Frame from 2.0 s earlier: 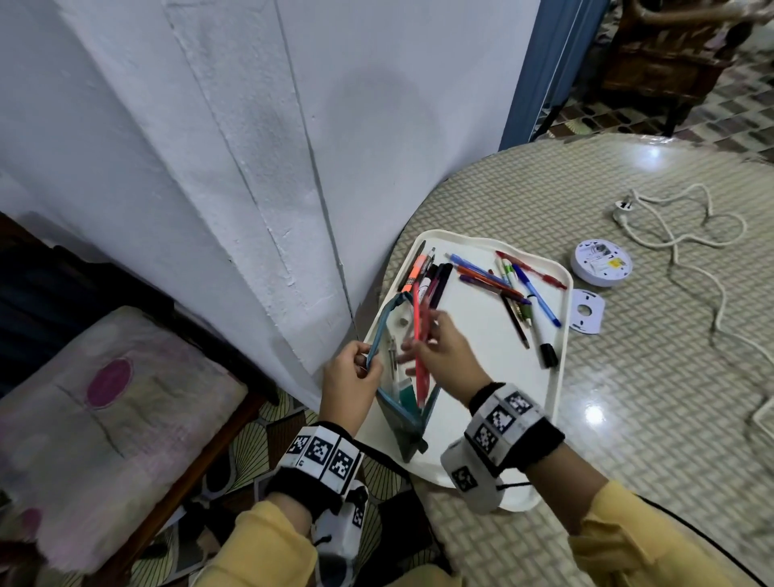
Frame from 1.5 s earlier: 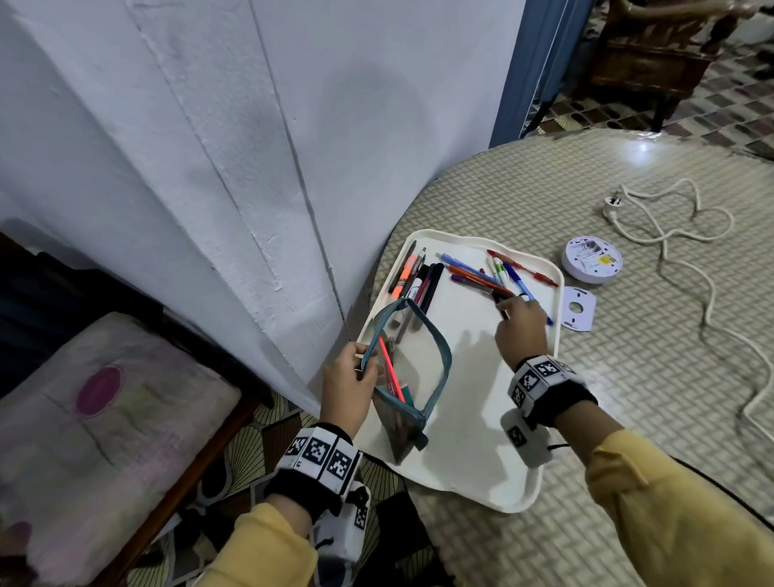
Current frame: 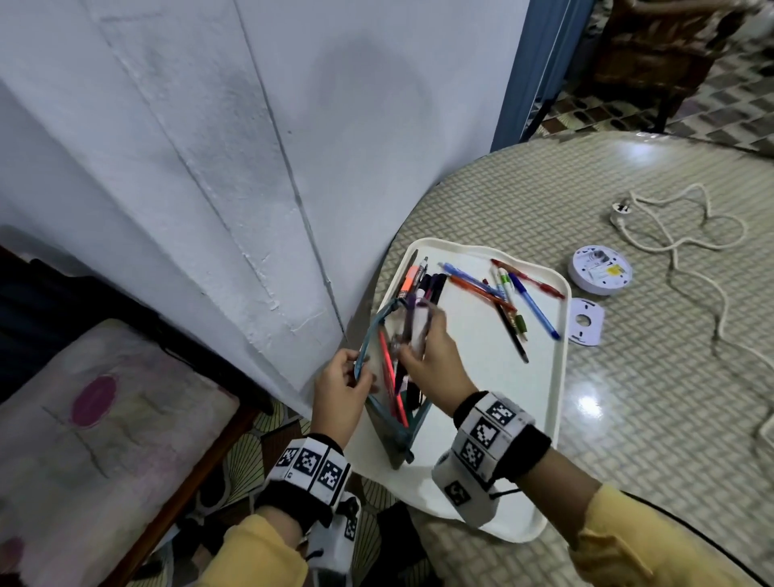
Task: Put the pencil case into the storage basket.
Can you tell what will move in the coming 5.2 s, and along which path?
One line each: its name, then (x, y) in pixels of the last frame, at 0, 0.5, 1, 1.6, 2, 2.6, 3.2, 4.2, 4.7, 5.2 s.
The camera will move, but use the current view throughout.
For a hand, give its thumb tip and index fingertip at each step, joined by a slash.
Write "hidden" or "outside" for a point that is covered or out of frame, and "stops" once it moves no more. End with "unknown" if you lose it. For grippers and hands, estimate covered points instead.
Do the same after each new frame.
white marker and purple pen: (412, 339) (380, 386) stops
orange pen and dark pencil: (490, 303) (490, 303) (474, 296) (461, 291) (461, 256) (390, 380) (390, 380) (390, 380) (390, 380) hidden
two dark markers: (434, 288) (434, 288) (434, 288) (434, 288) (434, 288) (434, 288) (434, 288) (451, 276) (402, 368) (386, 375)
left hand: (367, 365)/(370, 363) (365, 368)/(366, 365) (371, 367)/(372, 361) (368, 367)/(369, 360) (369, 359)/(369, 365) (357, 359)/(350, 346) (341, 369)/(336, 360) (351, 368)/(344, 349) (353, 367)/(361, 345) (341, 377)/(344, 347)
right hand: (401, 345)/(415, 310) (494, 323)/(489, 310) (488, 336)/(502, 328) (485, 305)/(487, 298) (459, 272)/(452, 258) (418, 341)/(408, 331) (427, 294)/(456, 284) (445, 257)/(443, 262) (389, 367)/(398, 343) (423, 302)/(429, 299)

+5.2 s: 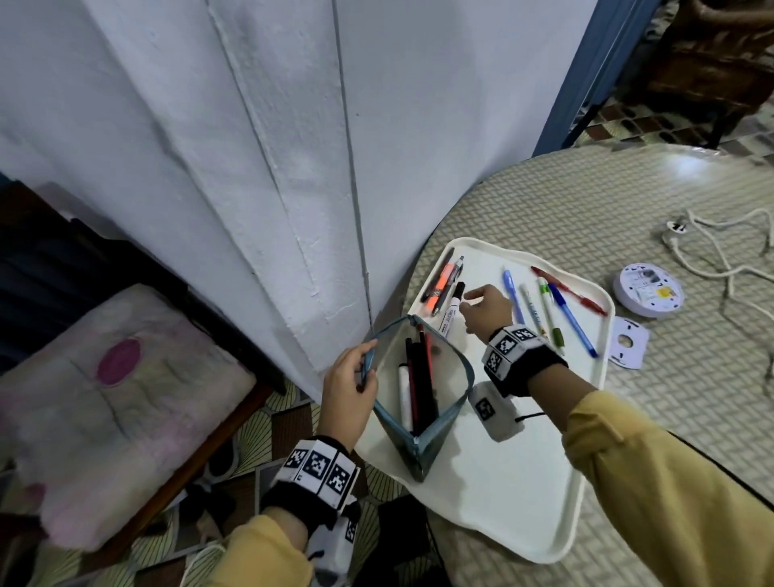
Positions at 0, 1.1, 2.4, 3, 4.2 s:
translucent pencil case with teal zipper: (421, 395) (419, 389) (423, 381) (412, 378) (433, 399)
orange highlighter and white marker: (445, 297) (451, 293) (464, 335) stops
clear pen: (449, 283) (478, 283) (471, 299) (458, 292) (455, 338)
thin grey pen: (438, 274) (438, 274) (438, 274) (438, 274) (459, 302)
left hand: (370, 371)/(377, 341) (378, 367)/(378, 334) (377, 355)/(393, 304) (373, 356)/(385, 308) (397, 376)/(412, 326)
right hand: (458, 304)/(464, 300) (445, 302)/(463, 306) (474, 299)/(458, 294) (465, 294)/(449, 284) (435, 311)/(437, 296)

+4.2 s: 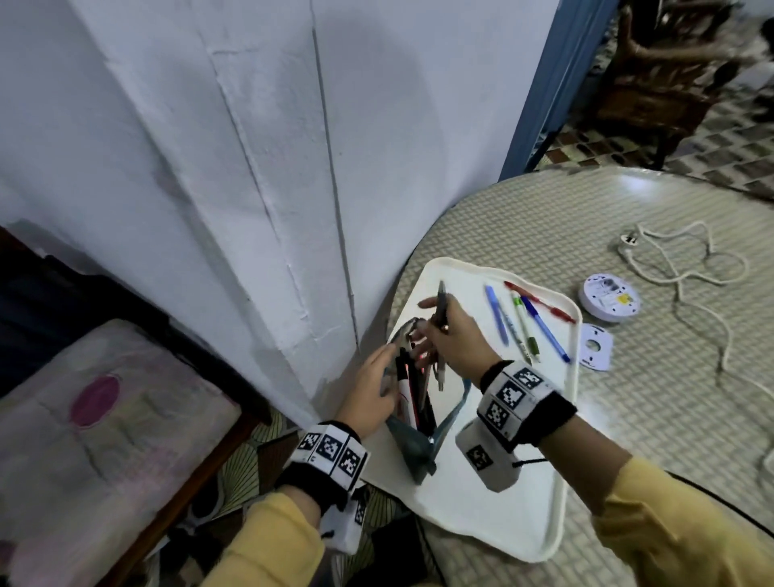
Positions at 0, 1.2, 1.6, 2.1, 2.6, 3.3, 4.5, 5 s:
translucent pencil case with teal zipper: (423, 411) (461, 359) (466, 358) (466, 357) (462, 363) (455, 359) (453, 348) (449, 351)
clear pen: (440, 351) (476, 351) (476, 351) (476, 351) hidden hidden hidden hidden
thin grey pen: (441, 317) (478, 345) (478, 345) (478, 345) hidden hidden hidden hidden
red and blue ballpoint pens: (543, 316) (543, 316) (532, 295) (558, 267) (447, 324) stops
green pen and patterned pencil: (520, 328) (520, 328) (520, 328) (520, 328) (520, 328) (524, 324) (442, 328) (442, 328)
light blue pen: (497, 313) (497, 313) (497, 313) (497, 313) (497, 313) (497, 313) (497, 313) (518, 260)
left hand: (388, 392)/(399, 343) (431, 340)/(444, 294) (434, 339)/(447, 293) (438, 338)/(446, 293) (439, 338)/(447, 294) (422, 345)/(435, 295) (435, 319)/(438, 274) (423, 337)/(432, 278)
right hand: (420, 327)/(421, 313) (552, 337)/(551, 324) (545, 309)/(546, 303) (545, 276)/(539, 277) (494, 302)/(487, 313) (526, 329)/(534, 325) (506, 314)/(507, 309) (492, 292)/(497, 277)

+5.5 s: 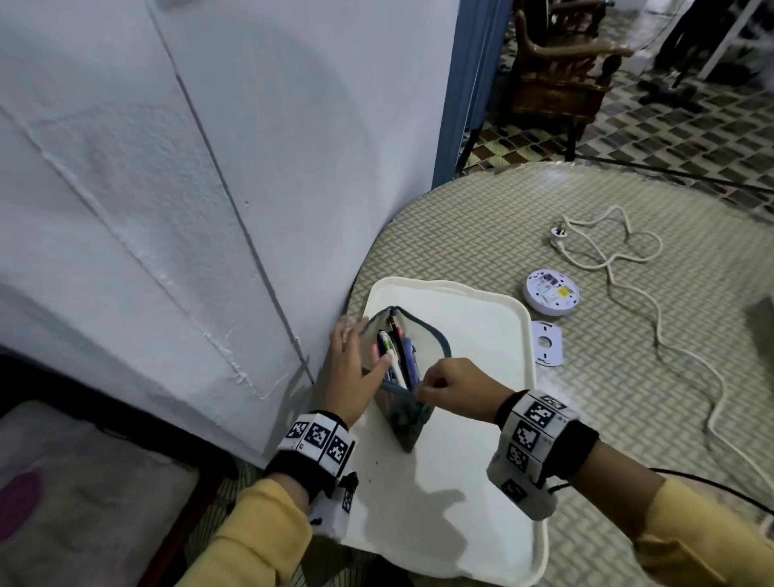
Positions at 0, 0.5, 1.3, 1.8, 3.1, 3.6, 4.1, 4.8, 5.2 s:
translucent pencil case with teal zipper: (406, 375) (449, 403) (460, 426) (452, 451) (433, 439) stops
round white smoke detector: (551, 293) (551, 293) (551, 293) (551, 293) (553, 289) (560, 301) (617, 315) (749, 416) outside
white mounting plate: (547, 343) (547, 343) (547, 343) (547, 343) (577, 348) (590, 356) (692, 324) (750, 410) outside
left hand: (387, 355)/(369, 320) (418, 423)/(423, 423) (376, 388)/(373, 396) (386, 400)/(374, 397) (574, 316)/(535, 277) (579, 325)/(542, 287) (630, 369)/(595, 297) (773, 503)/(760, 358) outside
right hand: (418, 387)/(424, 391) (411, 404)/(426, 422) (524, 378)/(531, 395) (501, 415)/(517, 418) (566, 364)/(587, 350) (577, 360)/(600, 358) (674, 340)/(701, 310) (760, 471)/(770, 371) outside

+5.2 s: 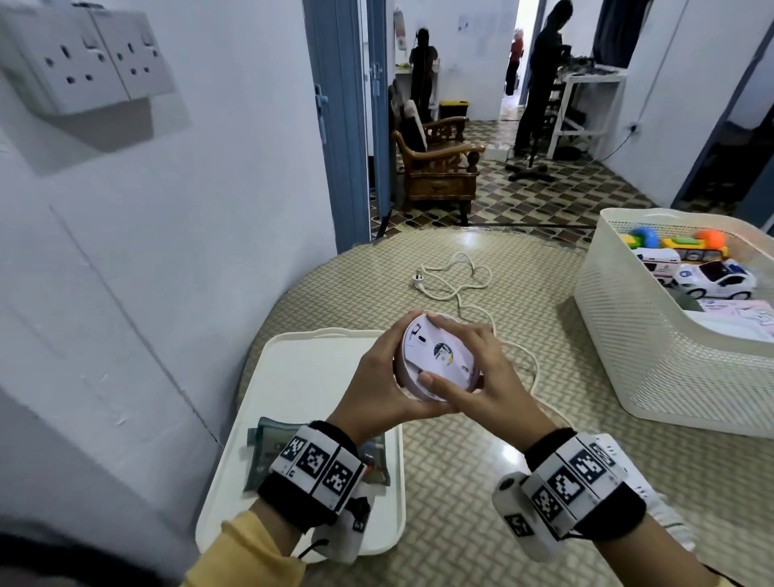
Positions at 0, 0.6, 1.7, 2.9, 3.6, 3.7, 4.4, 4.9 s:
translucent pencil case with teal zipper: (308, 450) (308, 450) (308, 450) (323, 460) (521, 445) (603, 465) outside outside
round white smoke detector: (437, 356) (449, 367) (434, 408) (219, 429) (427, 397) (504, 409) outside outside
white mounting plate: (441, 353) (454, 367) (437, 405) (225, 424) hidden hidden hidden hidden
left hand: (457, 402)/(428, 314) (468, 412)/(435, 326) (457, 451)/(406, 370) (261, 462)/(231, 409) (444, 433)/(414, 370) (521, 438)/(491, 374) outside/(734, 446) outside
right hand: (424, 378)/(433, 322) (432, 384)/(459, 348) (427, 436)/(462, 395) (325, 461)/(333, 436) (514, 430)/(536, 407) (602, 449)/(629, 424) outside outside

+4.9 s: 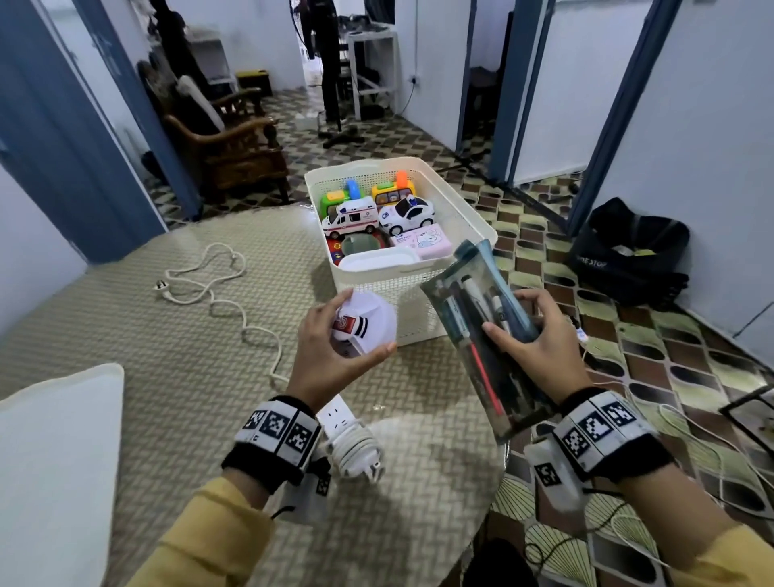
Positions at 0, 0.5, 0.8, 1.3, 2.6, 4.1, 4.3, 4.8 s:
translucent pencil case with teal zipper: (490, 339) (526, 306) (624, 298) (680, 271) (484, 110) (404, 201) (403, 204) (410, 199)
round white smoke detector: (364, 324) (440, 325) (527, 312) (598, 276) (468, 146) (450, 244) (451, 244) (452, 251)
left hand: (390, 347)/(356, 290) (464, 347)/(435, 295) (557, 330)/(524, 286) (626, 289)/(584, 257) (487, 147)/(447, 137) (465, 231)/(434, 252) (467, 229)/(435, 252) (466, 238)/(429, 256)
right hand: (486, 326)/(509, 299) (521, 311)/(541, 284) (615, 303)/(634, 281) (662, 281)/(674, 261) (465, 121)/(457, 107) (422, 213)/(394, 213) (419, 213)/(395, 218) (394, 203)/(373, 211)

